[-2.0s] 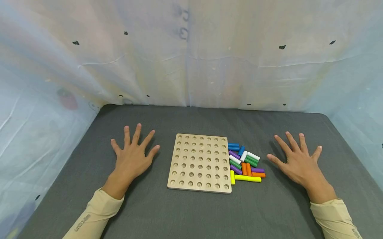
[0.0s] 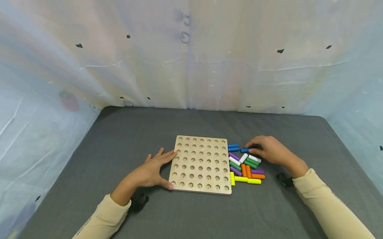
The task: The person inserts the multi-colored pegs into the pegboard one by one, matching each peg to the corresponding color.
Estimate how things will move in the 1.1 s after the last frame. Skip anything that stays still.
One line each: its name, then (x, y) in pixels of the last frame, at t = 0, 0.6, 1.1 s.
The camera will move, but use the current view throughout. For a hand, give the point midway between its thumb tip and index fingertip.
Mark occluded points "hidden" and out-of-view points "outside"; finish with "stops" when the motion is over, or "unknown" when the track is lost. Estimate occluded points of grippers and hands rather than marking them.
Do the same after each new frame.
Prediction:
blue peg: (245, 151) (244, 149) (228, 137)
right hand: (245, 151) (240, 149) (225, 140)

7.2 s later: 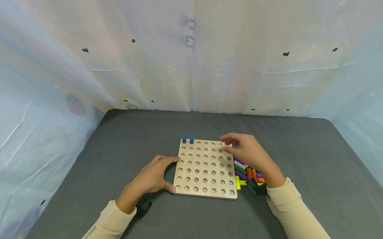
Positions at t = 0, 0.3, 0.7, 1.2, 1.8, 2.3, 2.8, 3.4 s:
blue peg: hidden (238, 155) (238, 155) (237, 154) (238, 154) (238, 152) (238, 152) (231, 142)

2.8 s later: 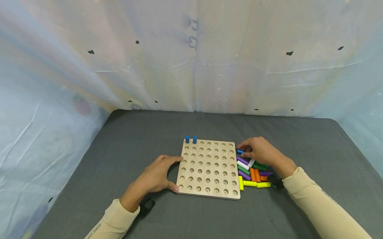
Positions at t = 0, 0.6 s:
blue peg: (241, 152) (234, 142)
right hand: (238, 153) (231, 143)

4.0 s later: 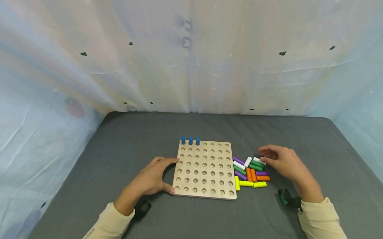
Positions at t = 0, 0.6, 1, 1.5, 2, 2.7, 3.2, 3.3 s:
white peg: (259, 161) (261, 159) (261, 155) (262, 152) (260, 152) (249, 152) (231, 145) (228, 146)
right hand: (257, 157) (257, 159) (257, 157) (257, 153) (257, 152) (247, 152) (228, 147) (226, 146)

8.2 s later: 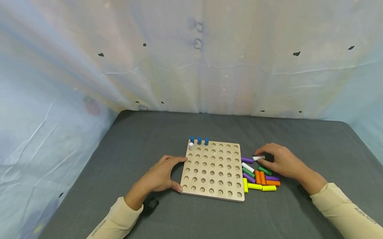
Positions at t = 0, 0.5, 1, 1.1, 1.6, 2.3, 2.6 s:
white peg: (259, 158) (258, 157) (258, 158) (258, 158) (259, 152) (238, 142) (226, 141)
right hand: (255, 159) (254, 159) (253, 159) (253, 159) (254, 155) (235, 144) (224, 143)

